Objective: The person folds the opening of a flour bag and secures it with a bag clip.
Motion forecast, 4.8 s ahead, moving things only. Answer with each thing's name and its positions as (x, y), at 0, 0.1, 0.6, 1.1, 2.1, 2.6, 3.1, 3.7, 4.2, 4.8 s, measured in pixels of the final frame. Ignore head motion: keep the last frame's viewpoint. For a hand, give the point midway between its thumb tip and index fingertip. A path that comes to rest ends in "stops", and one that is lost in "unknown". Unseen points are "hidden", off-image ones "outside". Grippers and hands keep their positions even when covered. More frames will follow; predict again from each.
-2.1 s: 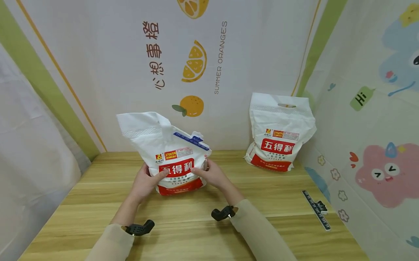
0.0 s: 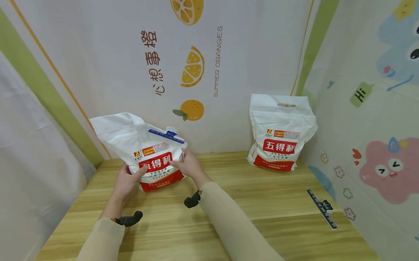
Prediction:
left hand: (140, 162) (139, 161) (138, 158) (137, 157) (122, 163) (145, 171) (169, 171) (199, 162) (235, 154) (256, 141)
right hand: (171, 158) (170, 158) (169, 156) (171, 154) (181, 160) (200, 165) (219, 170) (261, 161) (292, 153) (298, 145)

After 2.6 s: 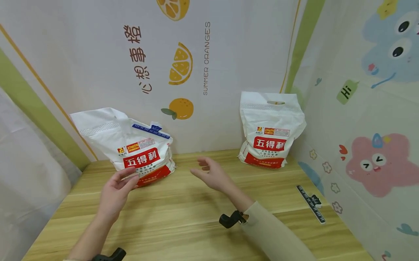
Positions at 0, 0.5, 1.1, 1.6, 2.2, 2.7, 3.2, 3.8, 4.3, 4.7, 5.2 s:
white flour bag with handle slot: (270, 131) (270, 131) (270, 131) (270, 131) (270, 131) (270, 131) (269, 133) (265, 138) (260, 141) (256, 143) (250, 146)
left hand: (133, 173) (158, 173) (189, 163) (226, 153) (246, 139) (252, 136) (252, 141) (250, 148) (244, 150) (240, 152) (234, 155)
right hand: (190, 165) (210, 170) (252, 159) (282, 150) (288, 143) (282, 142) (280, 144) (273, 152) (269, 153) (266, 155) (260, 157)

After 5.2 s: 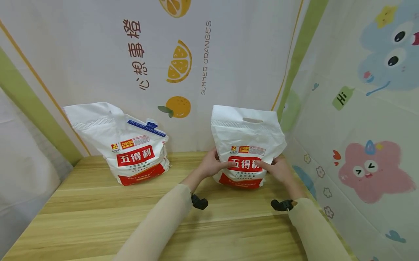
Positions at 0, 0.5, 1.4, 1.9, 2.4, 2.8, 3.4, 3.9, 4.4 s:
white flour bag with handle slot: (245, 148) (237, 150) (221, 154) (212, 156) (204, 158) (199, 160) (191, 162) stops
left hand: (230, 156) (221, 160) (205, 164) (196, 168) (187, 171) (182, 172) (175, 175) (171, 176) (168, 177)
right hand: (255, 159) (248, 162) (234, 164) (226, 166) (218, 167) (213, 168) (207, 170) (205, 172) (208, 174)

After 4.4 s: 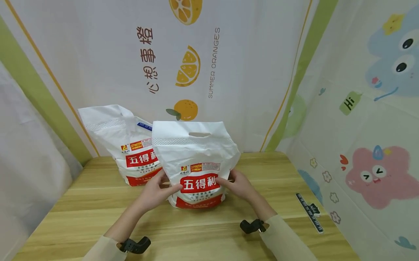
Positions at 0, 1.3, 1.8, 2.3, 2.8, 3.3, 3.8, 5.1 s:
left hand: (176, 178) (193, 142) (217, 125) (218, 125) (214, 125) (214, 140) (210, 147) (202, 147)
right hand: (214, 176) (235, 160) (231, 158) (231, 158) (232, 159) (230, 160) (227, 160) (224, 163)

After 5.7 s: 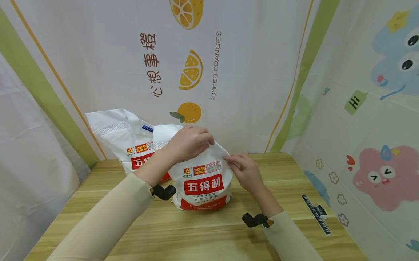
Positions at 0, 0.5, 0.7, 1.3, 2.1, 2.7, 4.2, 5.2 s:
right hand: (223, 162) (228, 162) (229, 165) (227, 166) (225, 168) (227, 165) (228, 166) (257, 172)

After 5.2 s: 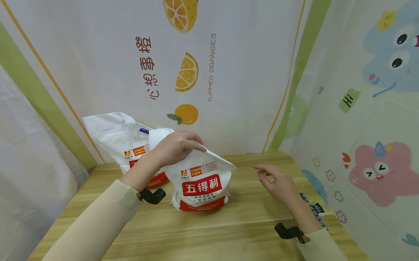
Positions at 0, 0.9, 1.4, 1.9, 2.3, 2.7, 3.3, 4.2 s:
black and white bag clip: (316, 210) (316, 210) (313, 212) (311, 214) (303, 192) (287, 171) (269, 159) (227, 155)
right hand: (254, 171) (308, 200) unknown

